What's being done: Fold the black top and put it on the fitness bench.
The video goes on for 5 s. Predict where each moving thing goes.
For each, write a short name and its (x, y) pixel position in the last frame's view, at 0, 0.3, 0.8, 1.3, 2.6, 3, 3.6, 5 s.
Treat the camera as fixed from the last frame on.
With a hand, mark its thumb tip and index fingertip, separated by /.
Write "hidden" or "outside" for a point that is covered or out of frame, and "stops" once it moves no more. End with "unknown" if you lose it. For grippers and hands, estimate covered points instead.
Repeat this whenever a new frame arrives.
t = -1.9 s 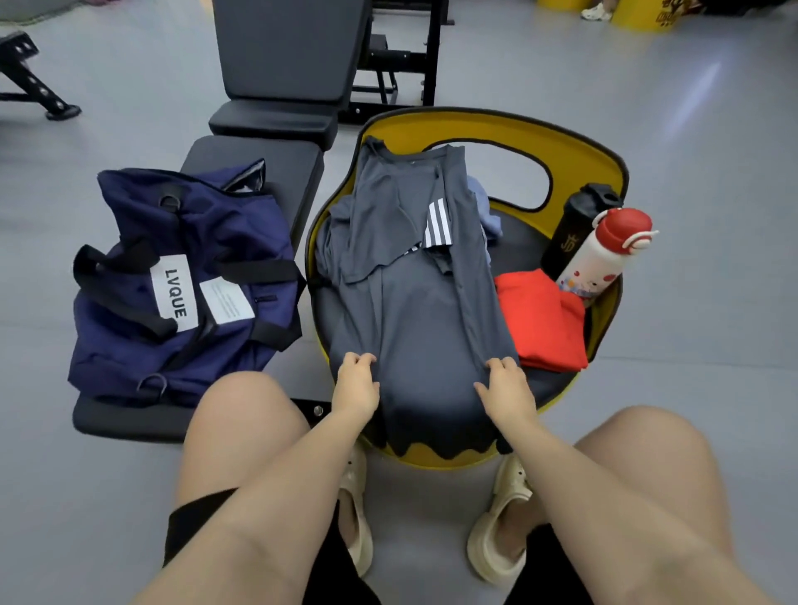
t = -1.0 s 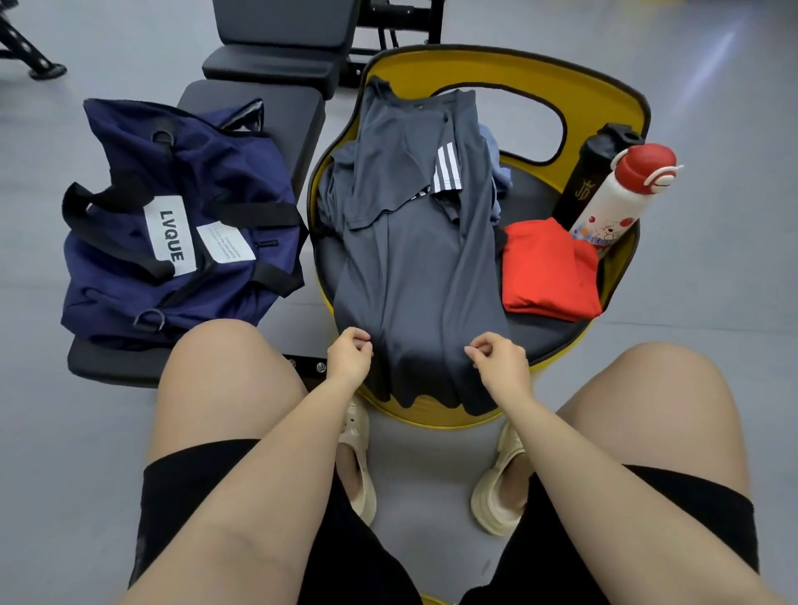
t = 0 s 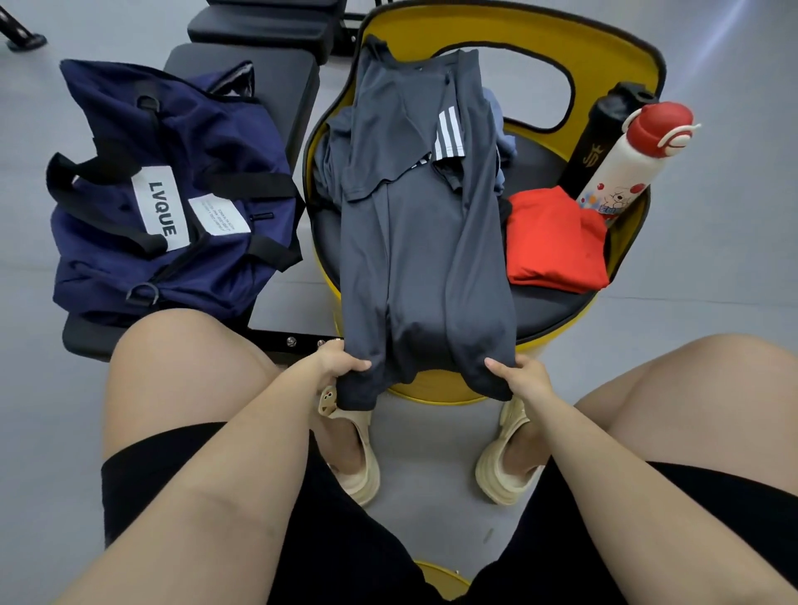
dark grey top with white stripes: (421, 231) (420, 242) (420, 252) (425, 261) (431, 306) (433, 264) (426, 227) (422, 209)
left hand: (371, 368)/(363, 356) (356, 377)/(353, 366) (344, 380)/(341, 374) (319, 398)/(345, 377) (352, 387)/(353, 379) (344, 276)/(343, 261) (361, 145)/(367, 139) (350, 97)/(343, 100)
right hand: (484, 360)/(492, 358) (484, 379)/(485, 372) (501, 367)/(511, 364) (540, 398)/(518, 377) (542, 392)/(532, 387) (538, 290)/(521, 282) (490, 160)/(476, 155) (489, 104)/(489, 103)

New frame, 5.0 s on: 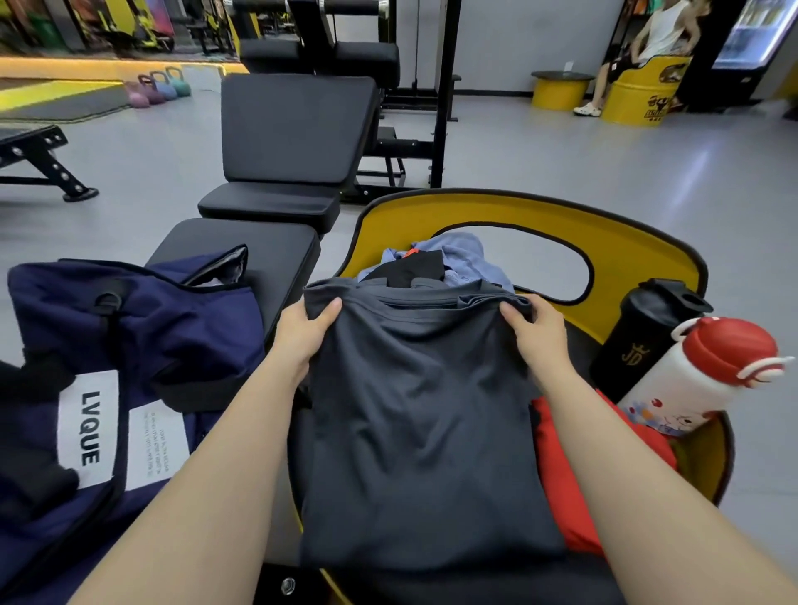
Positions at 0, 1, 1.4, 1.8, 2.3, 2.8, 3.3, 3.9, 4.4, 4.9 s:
dark grey top with white stripes: (424, 424) (454, 423) (438, 466) (422, 444) (418, 422) (414, 411) (407, 414) (407, 419) (408, 424) (408, 430)
left hand: (340, 295)/(333, 292) (295, 299)/(299, 296) (301, 332)/(306, 330) (309, 314)/(308, 322) (320, 305)/(316, 311) (440, 401)/(450, 365) (516, 539)/(511, 471) (507, 477)/(508, 458) (474, 538)/(471, 461) (393, 544)/(395, 459)
right hand: (502, 302)/(501, 299) (645, 286)/(637, 292) (573, 325)/(570, 331) (513, 313)/(510, 312) (484, 290)/(487, 293) (495, 392)/(513, 381) (514, 426)/(518, 402) (499, 452)/(514, 459) (515, 475)/(514, 455) (458, 503)/(464, 448)

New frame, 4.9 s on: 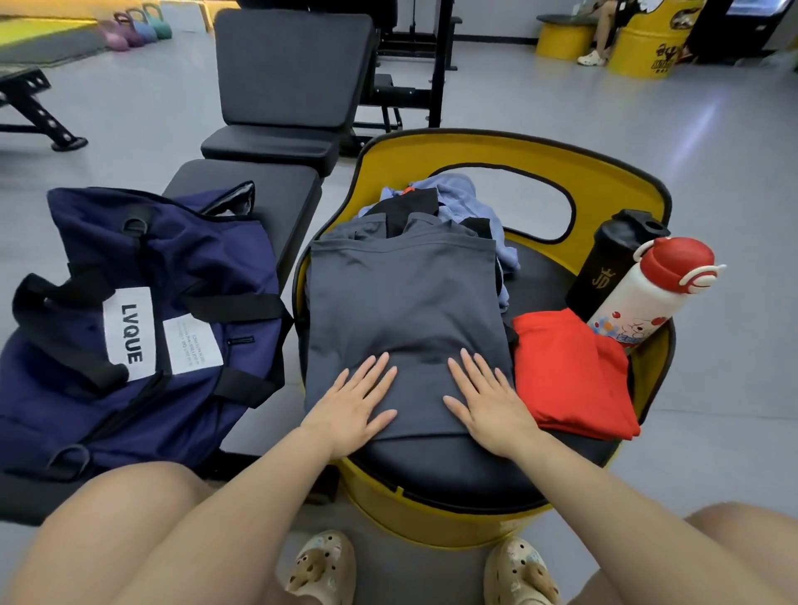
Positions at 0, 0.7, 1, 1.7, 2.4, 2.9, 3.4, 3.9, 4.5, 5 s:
dark grey top with white stripes: (405, 334) (405, 334) (406, 342) (413, 407) (409, 370) (406, 362) (414, 409) stops
left hand: (394, 411)/(395, 359) (308, 424)/(367, 384) (301, 430)/(353, 390) (307, 432)/(308, 442) (306, 323)/(310, 336) (314, 318)/(313, 334) (379, 404)/(378, 374) (342, 421)/(382, 388) (396, 425)/(406, 381) (384, 377)/(378, 342)
right hand: (446, 395)/(453, 354) (498, 412)/(448, 379) (503, 418)/(460, 394) (532, 433)/(532, 443) (510, 312)/(510, 319) (492, 302)/(494, 310) (447, 384)/(453, 364) (493, 412)/(449, 377) (435, 426)/(434, 402) (445, 374)/(456, 341)

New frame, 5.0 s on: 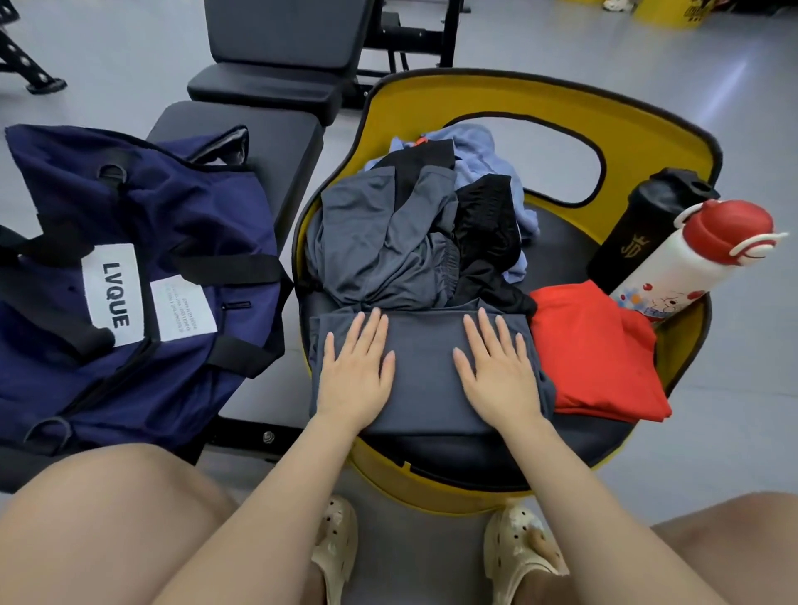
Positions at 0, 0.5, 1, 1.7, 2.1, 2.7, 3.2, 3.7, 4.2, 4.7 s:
dark grey top with white stripes: (426, 371) (426, 371) (424, 397) (421, 397) (424, 401) (462, 395) (492, 389) (488, 391) (449, 396) (459, 402)
left hand: (393, 349)/(386, 311) (355, 369)/(343, 334) (337, 372)/(322, 397) (331, 378)/(332, 401) (345, 356)/(345, 362) (419, 366)/(433, 334) (495, 393)/(483, 348) (472, 393)/(461, 353) (417, 388)/(408, 356) (430, 387)/(418, 393)
right hand: (457, 347)/(469, 311) (458, 376)/(471, 337) (432, 392)/(440, 349) (428, 395)/(437, 350) (427, 395)/(436, 351) (450, 372)/(461, 357) (517, 392)/(540, 360) (480, 397)/(480, 354) (443, 389)/(447, 349) (469, 388)/(521, 383)

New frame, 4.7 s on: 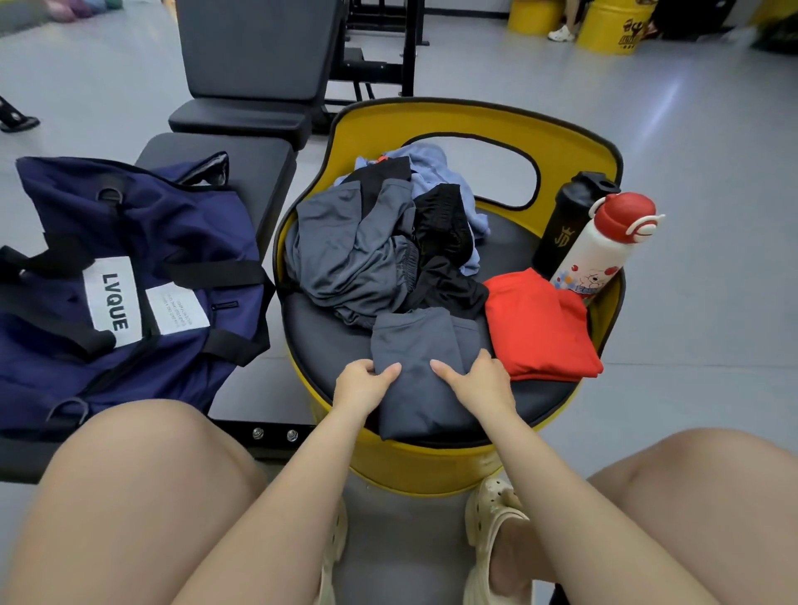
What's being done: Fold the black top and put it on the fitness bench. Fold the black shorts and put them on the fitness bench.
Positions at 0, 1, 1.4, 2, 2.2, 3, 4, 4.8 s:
dark grey top with white stripes: (424, 372) (551, 294) (550, 313) (556, 302) stops
black shorts with white stripes: (352, 252) (352, 252) (352, 252) (352, 252) (352, 252) (352, 252) (362, 241) (381, 95)
left hand: (398, 362)/(389, 369) (512, 291)/(505, 279) (518, 320)/(506, 309) (542, 304)/(532, 278) (538, 303)/(531, 278) (440, 280)/(444, 247) (352, 238)/(355, 231) outside
right hand: (432, 360)/(478, 356) (568, 284)/(581, 273) (567, 310)/(593, 296) (544, 306)/(551, 277) (541, 306)/(550, 278) (507, 281)/(514, 254) (385, 235)/(381, 227) outside

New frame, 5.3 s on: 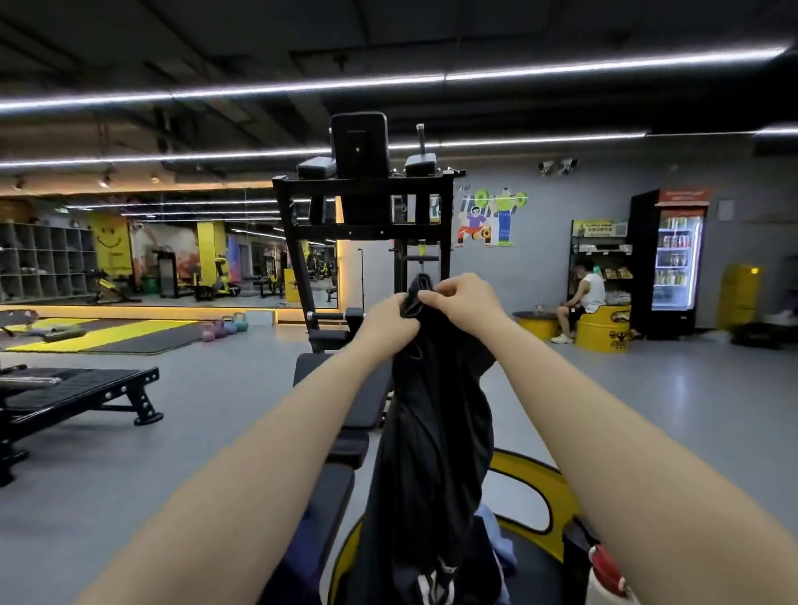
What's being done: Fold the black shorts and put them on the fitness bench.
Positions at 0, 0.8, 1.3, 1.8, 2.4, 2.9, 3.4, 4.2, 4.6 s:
black shorts with white stripes: (430, 443) (433, 443) (427, 440) (434, 433) (432, 440) (429, 462) (430, 469) (422, 453) (405, 460)
left hand: (414, 320)/(421, 304) (373, 304)/(380, 296) (357, 301)/(368, 294) (357, 280)/(349, 272) (344, 287)/(342, 285) (371, 308)/(348, 312) (424, 309)/(418, 319) (424, 313)/(423, 307) (416, 317)/(421, 308)
right hand: (420, 290)/(427, 305) (481, 287)/(490, 286) (494, 296)/(506, 300) (509, 288)/(525, 291) (531, 295)/(534, 290) (500, 314)/(517, 314) (433, 306)/(437, 315) (441, 318)/(436, 299) (439, 351)/(442, 344)

